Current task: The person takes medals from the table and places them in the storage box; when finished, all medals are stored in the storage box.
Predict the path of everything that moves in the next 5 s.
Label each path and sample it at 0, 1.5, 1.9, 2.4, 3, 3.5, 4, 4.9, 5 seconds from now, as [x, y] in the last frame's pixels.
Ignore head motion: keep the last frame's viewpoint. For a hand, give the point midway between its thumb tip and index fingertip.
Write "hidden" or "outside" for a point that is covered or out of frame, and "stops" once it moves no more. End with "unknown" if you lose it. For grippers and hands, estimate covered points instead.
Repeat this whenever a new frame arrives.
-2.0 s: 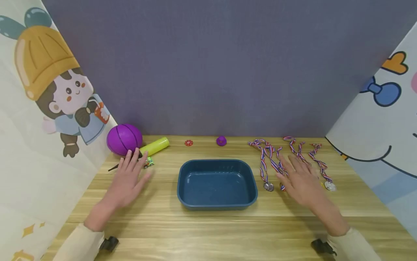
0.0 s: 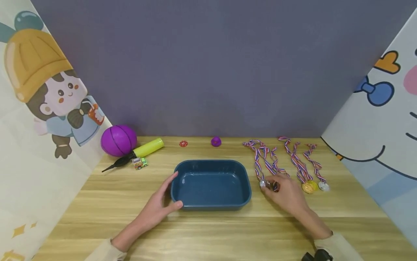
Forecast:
silver medal with striped ribbon: [264, 185] [271, 146] [275, 135] [281, 119] [279, 107] [252, 124] [227, 145] [204, 174] [202, 177]
left hand: [181, 188] [182, 189] [183, 188] [184, 187] [190, 183] [193, 181] stops
right hand: [267, 186] [276, 147] [280, 135] [287, 119] [285, 105] [256, 123] [231, 146] [205, 176] [203, 179]

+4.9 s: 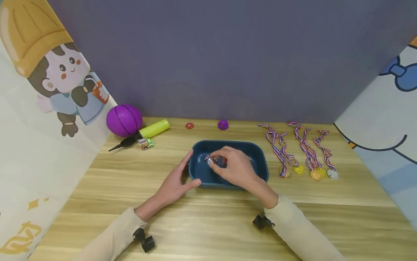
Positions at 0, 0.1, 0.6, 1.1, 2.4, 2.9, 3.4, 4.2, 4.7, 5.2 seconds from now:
silver medal with striped ribbon: [210, 161] [209, 164] [206, 170] [204, 172] [203, 178] stops
right hand: [211, 162] [210, 166] [206, 173] [205, 175] [216, 163] [238, 155] [261, 155] [289, 164] [292, 168] [292, 173]

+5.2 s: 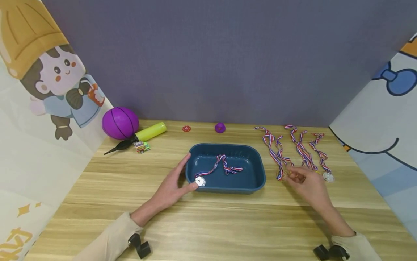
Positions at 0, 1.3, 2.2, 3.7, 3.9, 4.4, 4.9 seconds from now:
bronze medal with striped ribbon: [283, 175] [283, 175] [286, 172] [293, 139] [294, 132] [305, 125] [312, 120]
right hand: [288, 176] [285, 176] [286, 175] [294, 141] [298, 135] [311, 128] [319, 123]

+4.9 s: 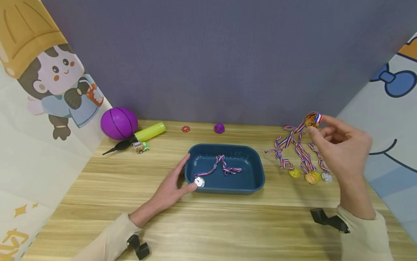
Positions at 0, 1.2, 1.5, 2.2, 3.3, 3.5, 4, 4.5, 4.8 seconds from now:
bronze medal with striped ribbon: [311, 120] [284, 118] [257, 138] [234, 164] [217, 177] [216, 178] [217, 183] stops
right hand: [318, 124] [290, 121] [262, 141] [236, 166] [217, 179] [216, 180] [220, 178] [231, 173] [241, 171]

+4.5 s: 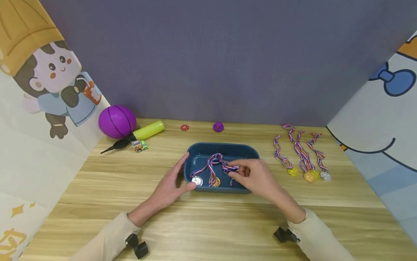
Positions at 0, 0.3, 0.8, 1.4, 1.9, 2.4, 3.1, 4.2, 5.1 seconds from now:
gold medal with striped ribbon: [293, 172] [293, 172] [293, 172] [293, 172] [293, 172] [293, 171] [293, 171] [302, 162] [295, 145]
right hand: [230, 172] [240, 170] [253, 171] [271, 172] [287, 171] [298, 171] [297, 172] [305, 163] [300, 147]

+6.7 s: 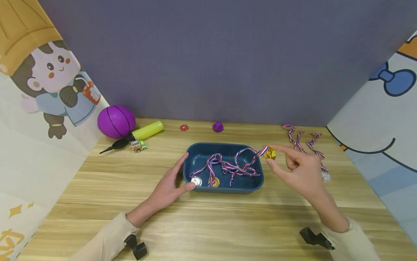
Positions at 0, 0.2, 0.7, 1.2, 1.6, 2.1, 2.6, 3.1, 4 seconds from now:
gold medal with striped ribbon: [270, 154] [259, 160] [240, 173] [230, 174] [231, 175] [232, 183] stops
right hand: [273, 156] [261, 162] [241, 175] [232, 176] [232, 176] [233, 173] [241, 166] [260, 166] [286, 172]

